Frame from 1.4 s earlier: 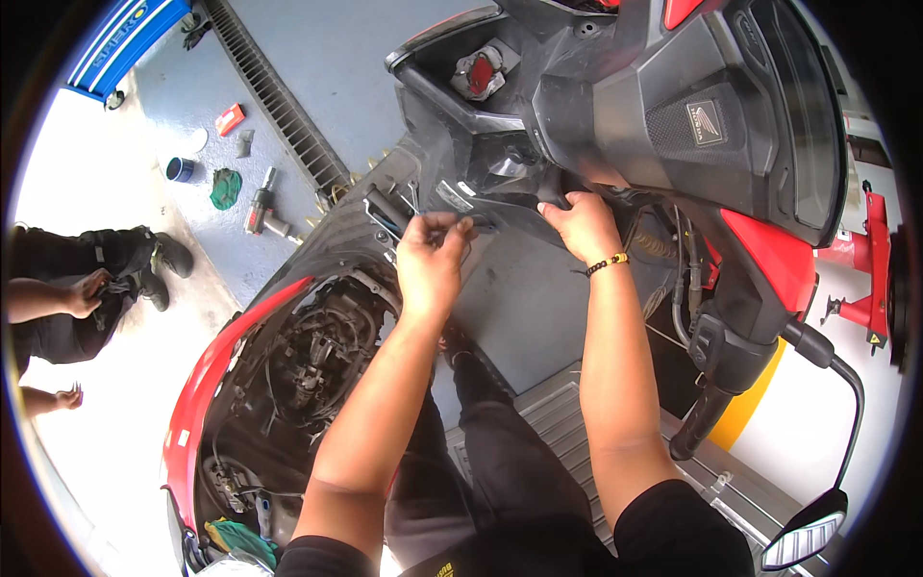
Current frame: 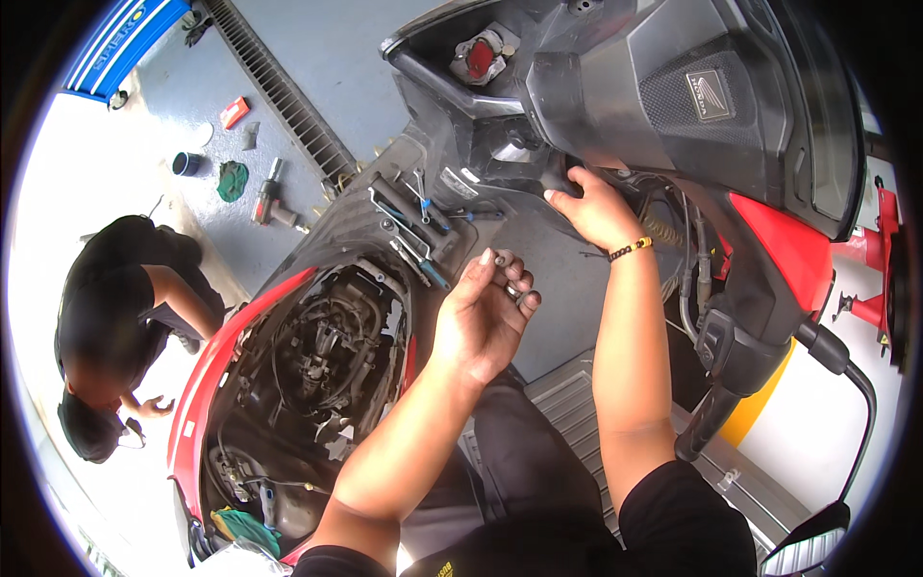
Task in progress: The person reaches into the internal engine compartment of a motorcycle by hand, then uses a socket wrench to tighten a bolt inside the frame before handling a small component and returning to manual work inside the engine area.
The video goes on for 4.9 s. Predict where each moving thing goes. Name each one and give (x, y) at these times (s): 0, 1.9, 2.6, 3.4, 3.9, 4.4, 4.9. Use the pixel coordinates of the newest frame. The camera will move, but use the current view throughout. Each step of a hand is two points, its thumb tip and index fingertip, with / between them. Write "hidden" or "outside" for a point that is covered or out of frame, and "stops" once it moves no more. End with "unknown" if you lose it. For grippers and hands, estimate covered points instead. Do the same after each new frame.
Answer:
small metal bolt: (512, 291) (400, 389) (394, 397) (420, 364) (480, 357) (445, 352) hidden
left hand: (482, 255)/(498, 263) (387, 396)/(386, 376) (393, 402)/(388, 397) (420, 372)/(418, 371) (477, 360)/(477, 359) (443, 358)/(436, 353) (468, 347)/(463, 339)
right hand: (550, 193)/(572, 176) (410, 394)/(402, 375) (402, 401)/(396, 391) (432, 370)/(426, 360) (487, 359)/(483, 352) (451, 350)/(448, 346) (424, 247)/(429, 242)

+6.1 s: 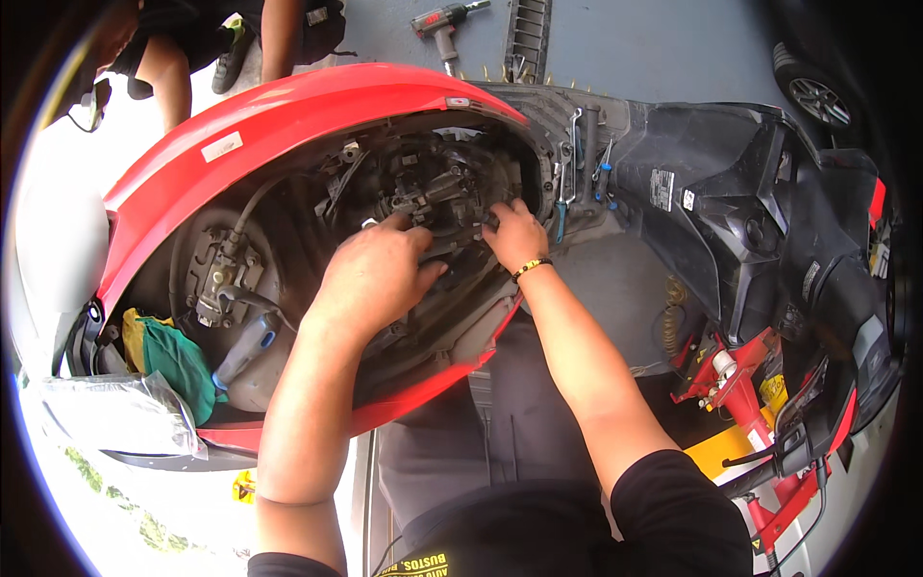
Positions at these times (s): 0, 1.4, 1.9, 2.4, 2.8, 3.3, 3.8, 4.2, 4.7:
left hand: (430, 275)/(417, 250) (436, 275)/(422, 256) (437, 271)/(424, 251) (438, 269)/(425, 248) (439, 267)/(425, 242) (433, 271)/(421, 244) (455, 205)/(451, 188) (451, 196)/(449, 186) (452, 192)/(448, 187)
right hand: (483, 228)/(493, 209) (495, 161)/(493, 154) (506, 144)/(493, 146) (479, 174)/(479, 166) (465, 200)/(470, 180) (462, 197)/(468, 178) (464, 201)/(463, 184) (466, 196)/(467, 179) (465, 193)/(466, 180)

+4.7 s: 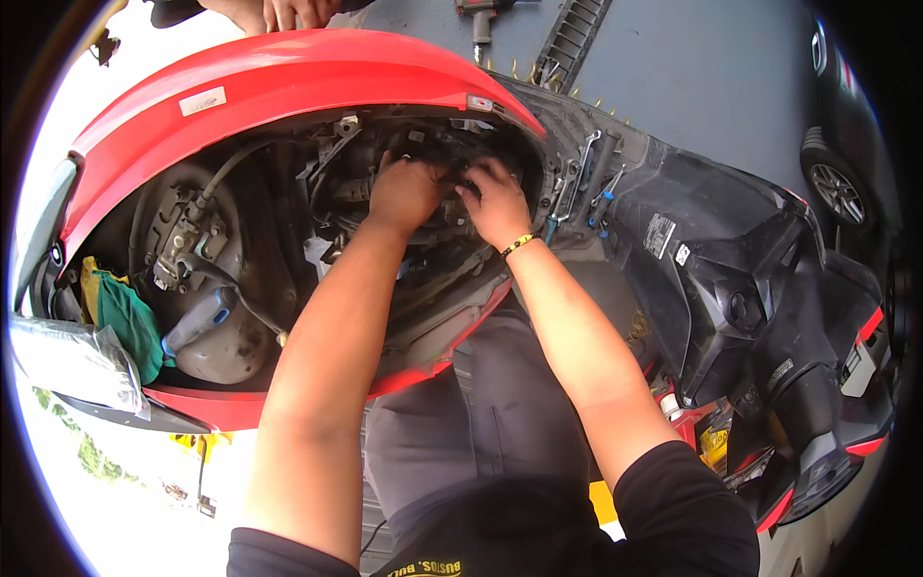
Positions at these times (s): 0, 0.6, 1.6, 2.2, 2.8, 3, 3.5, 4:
left hand: (445, 185)/(442, 177) (447, 194)/(450, 169) (392, 132)/(402, 122) (425, 138)/(431, 131) (421, 143)/(423, 133) (409, 128)/(409, 124) (382, 124)/(383, 119) (370, 123)/(371, 118)
right hand: (459, 189)/(464, 176) (485, 191)/(481, 163) (436, 143)/(431, 129) (460, 167)/(460, 149) (434, 164)/(435, 148) (433, 167)/(436, 155) (427, 178)/(436, 163) (430, 174)/(434, 161)

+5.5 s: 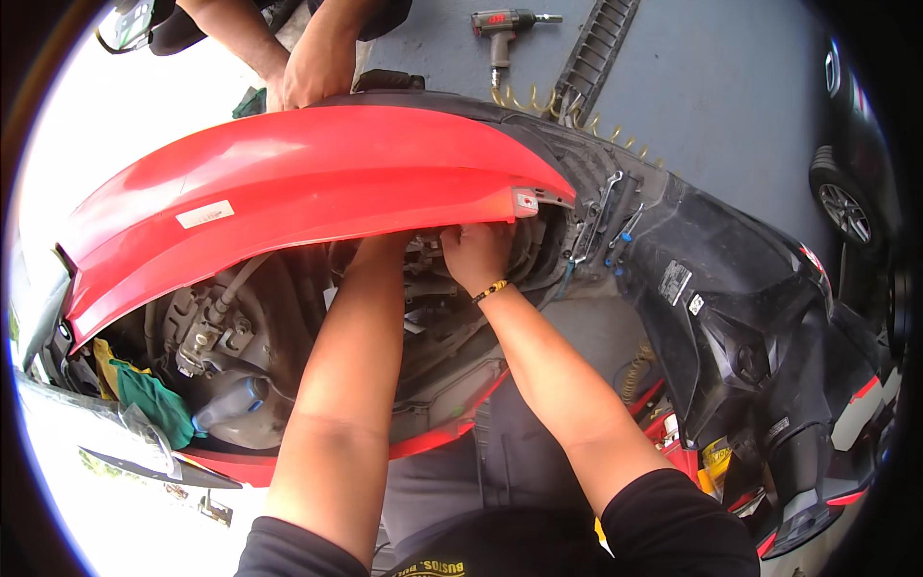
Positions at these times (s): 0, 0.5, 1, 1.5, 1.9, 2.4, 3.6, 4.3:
left hand: (407, 163)/(407, 152) (410, 154)/(412, 143) (405, 168)/(417, 167) (403, 167)/(414, 166) (422, 164)/(433, 155) (425, 164)/(434, 163) (447, 219)/(449, 189) (468, 266)/(486, 221)
right hand: (450, 228)/(451, 212) (463, 230)/(464, 206) (464, 208)/(459, 194) (457, 210)/(451, 195) (449, 214)/(456, 200) (424, 228)/(451, 213) (497, 295)/(511, 282) (484, 263)/(494, 262)

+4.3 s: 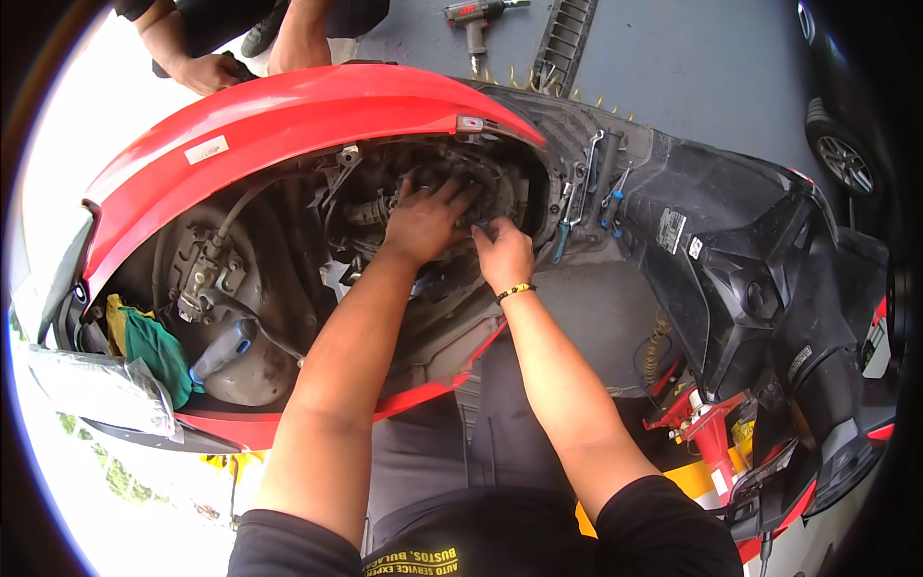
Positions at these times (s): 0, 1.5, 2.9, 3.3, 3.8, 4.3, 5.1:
left hand: (462, 232)/(474, 186) (470, 227)/(472, 189) (469, 227)/(473, 180) (472, 223)/(476, 181) (474, 229)/(474, 180) (482, 233)/(469, 206) (483, 219)/(474, 212)
right hand: (477, 229)/(488, 228) (490, 229)/(482, 188) (489, 232)/(484, 186) (488, 229)/(485, 190) (484, 210)/(495, 189) stops

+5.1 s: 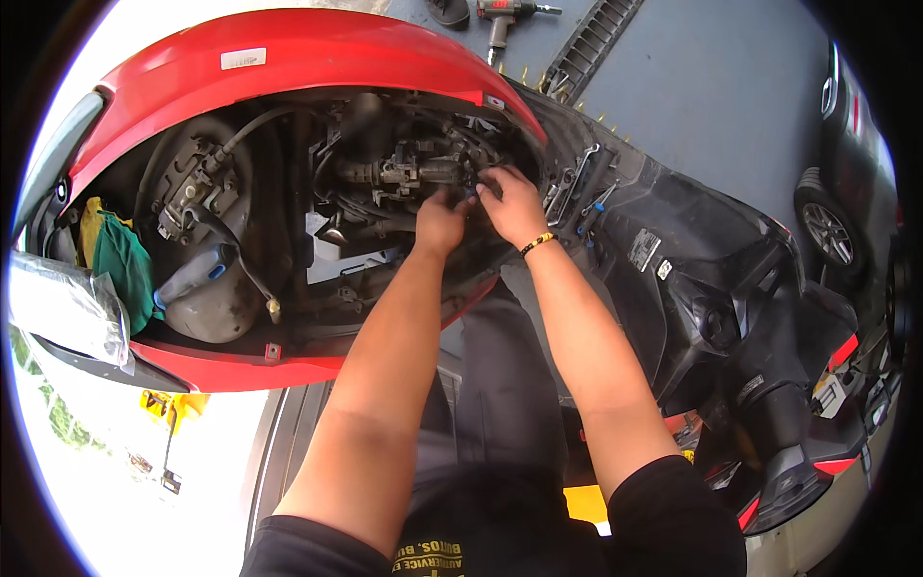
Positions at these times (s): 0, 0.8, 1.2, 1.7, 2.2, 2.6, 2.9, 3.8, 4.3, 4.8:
right hand: (479, 190)/(484, 173) (478, 190)/(475, 166) (478, 196)/(481, 176) (477, 215)/(479, 170) (477, 207)/(476, 178) (482, 205)/(483, 172) (487, 194)/(484, 176) (478, 196)/(482, 173) (477, 194)/(487, 180) (464, 186)/(482, 193)

